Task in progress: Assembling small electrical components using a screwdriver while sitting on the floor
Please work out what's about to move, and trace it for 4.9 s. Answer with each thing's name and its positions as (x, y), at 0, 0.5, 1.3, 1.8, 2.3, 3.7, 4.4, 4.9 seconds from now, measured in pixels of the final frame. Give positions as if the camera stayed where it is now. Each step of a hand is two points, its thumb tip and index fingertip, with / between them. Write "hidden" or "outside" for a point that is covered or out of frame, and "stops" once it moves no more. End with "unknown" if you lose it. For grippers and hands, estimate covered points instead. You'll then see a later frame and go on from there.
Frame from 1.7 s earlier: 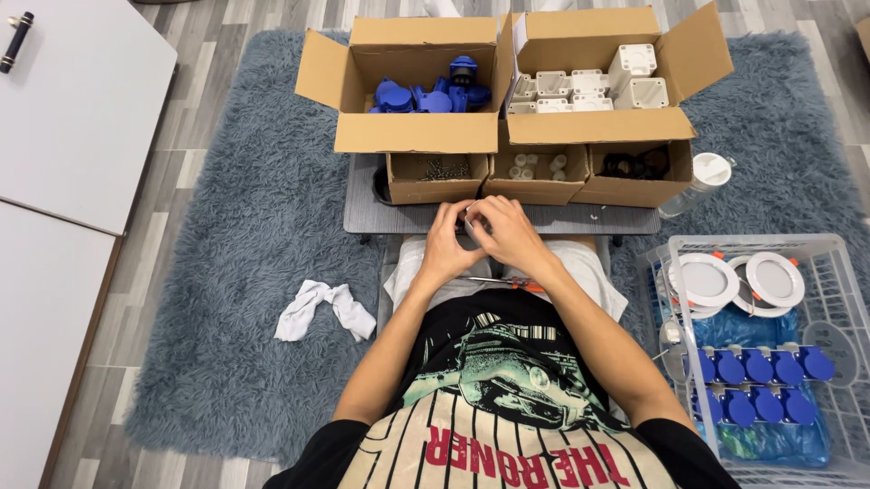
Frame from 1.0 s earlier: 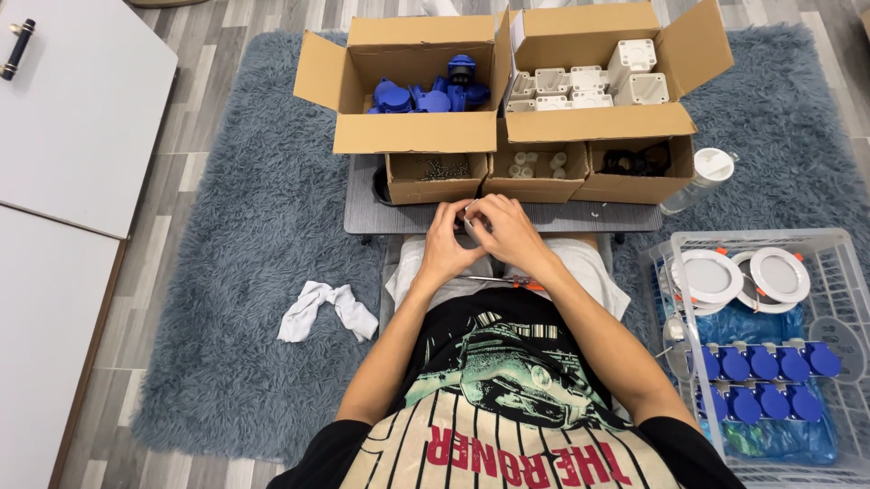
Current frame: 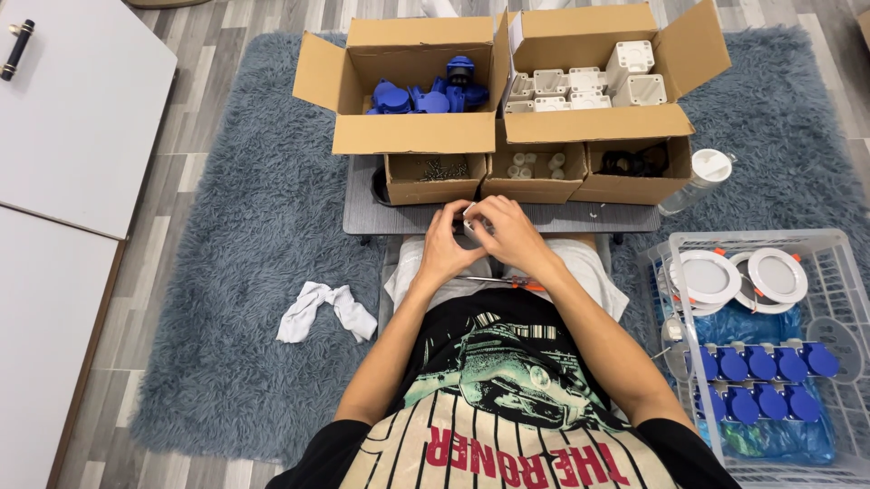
left hand: (494, 246)/(471, 202) (492, 250)/(472, 204) (486, 248)/(456, 214) (482, 254)/(469, 205) (489, 253)/(474, 206) (496, 252)/(479, 208) (492, 254)/(473, 212) (492, 246)/(476, 204)
right hand: (474, 224)/(469, 220) (484, 218)/(477, 212) (499, 215)/(494, 211) (499, 217)/(492, 213) (494, 221)/(489, 214) (496, 224)/(488, 221) (507, 218)/(501, 214) (483, 234)/(473, 233)

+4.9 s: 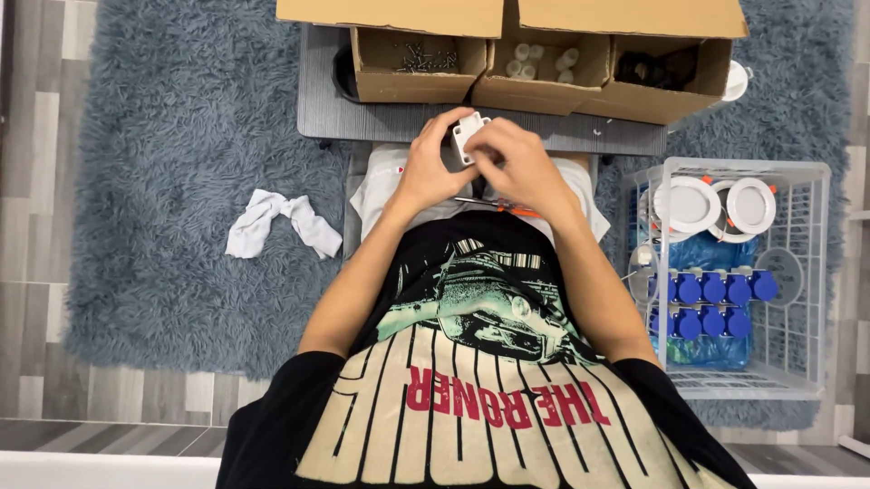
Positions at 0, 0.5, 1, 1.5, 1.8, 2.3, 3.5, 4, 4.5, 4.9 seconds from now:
white square plastic housing: (469, 139) (465, 136) (462, 139) (450, 145) (457, 158) (481, 166) (485, 160) (488, 167) (488, 165) (480, 177)
left hand: (484, 166)/(471, 112) (477, 167)/(468, 108) (475, 168)/(466, 111) (446, 140)/(453, 117) (447, 150)/(459, 136) (484, 202)/(485, 150) (477, 190)/(478, 136) (485, 199)/(484, 143) (486, 201)/(479, 135) (466, 176)/(478, 139)
right hand: (478, 153)/(467, 151) (471, 156)/(466, 153) (471, 156)/(467, 154) (500, 137)/(492, 129) (500, 140)/(491, 136) (486, 170)/(483, 128) (495, 184)/(499, 123) (503, 184)/(500, 132) (498, 191)/(509, 127) (493, 205)/(492, 167)

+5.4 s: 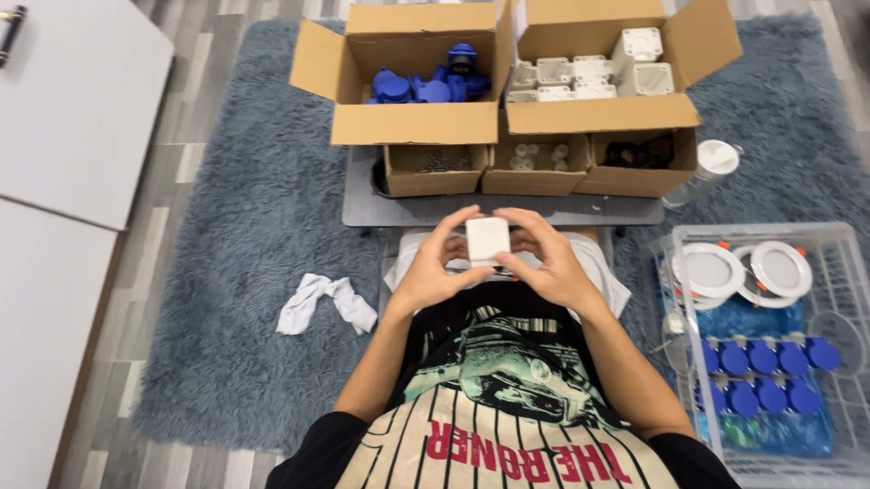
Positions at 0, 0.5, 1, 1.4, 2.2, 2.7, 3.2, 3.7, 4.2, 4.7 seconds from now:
left hand: (490, 276)/(474, 210) (486, 262)/(476, 213) (483, 264)/(476, 220) (478, 261)/(476, 218) (474, 254)/(481, 222) (487, 271)/(475, 214) (491, 271)/(481, 221) (486, 271)/(478, 225) (480, 265)/(472, 215) (477, 259)/(479, 221)
right hand: (499, 257)/(499, 215) (499, 254)/(500, 209) (496, 261)/(494, 214) (494, 266)/(494, 217) (492, 272)/(486, 237) (500, 264)/(502, 214) (504, 258)/(507, 207) (496, 271)/(495, 220) (493, 277)/(492, 220) (497, 273)/(492, 228)

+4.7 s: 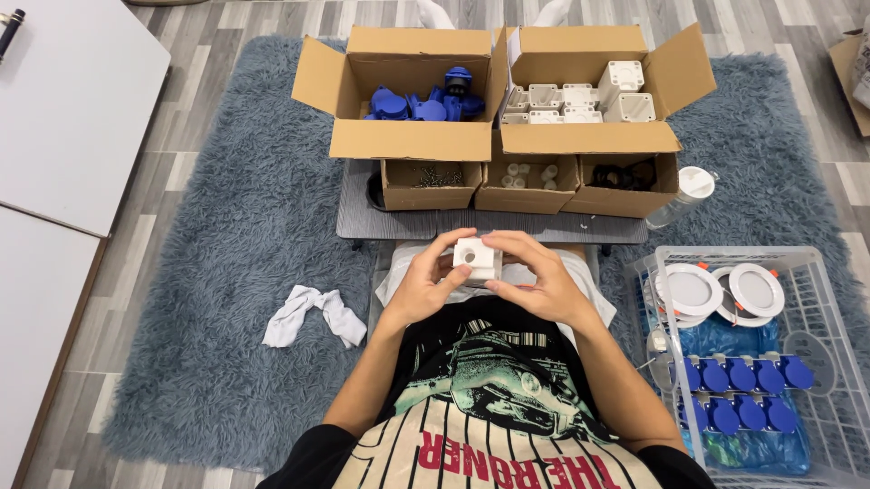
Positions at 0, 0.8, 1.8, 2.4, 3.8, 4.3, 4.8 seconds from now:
white square plastic housing: (476, 259) (480, 259) (482, 256) (568, 119) (579, 83) stops
white socket with blue cap: (780, 414) (780, 414) (780, 414) (780, 414) (780, 414) (751, 406) (754, 410)
left hand: (468, 270)/(472, 233) (475, 277)/(473, 231) (481, 287)/(476, 249) (467, 274)/(466, 240) (491, 296)/(500, 283) stops
right hand: (488, 284)/(485, 240) (488, 293)/(487, 245) (497, 277)/(492, 227) (577, 154)/(581, 122) (779, 392)/(824, 393) (733, 392)/(761, 411) (756, 401)/(767, 400)

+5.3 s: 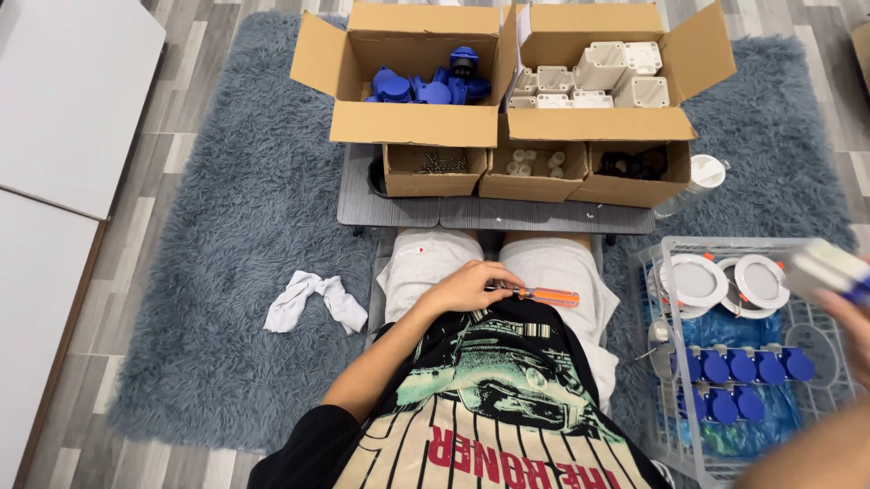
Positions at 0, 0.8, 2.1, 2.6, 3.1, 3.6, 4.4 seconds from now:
white socket with blue cap: (829, 274) (500, 242) (485, 210) (487, 217) stops
left hand: (508, 296)/(522, 287) (489, 265)/(486, 221) (474, 221)/(480, 196) (479, 214)/(483, 202) (481, 214)/(480, 206) (490, 213)/(475, 202) (487, 214)/(482, 199)
right hand: (777, 283)/(823, 246) (493, 266)/(501, 230) (540, 217)/(540, 214) (475, 234)/(489, 198) stops

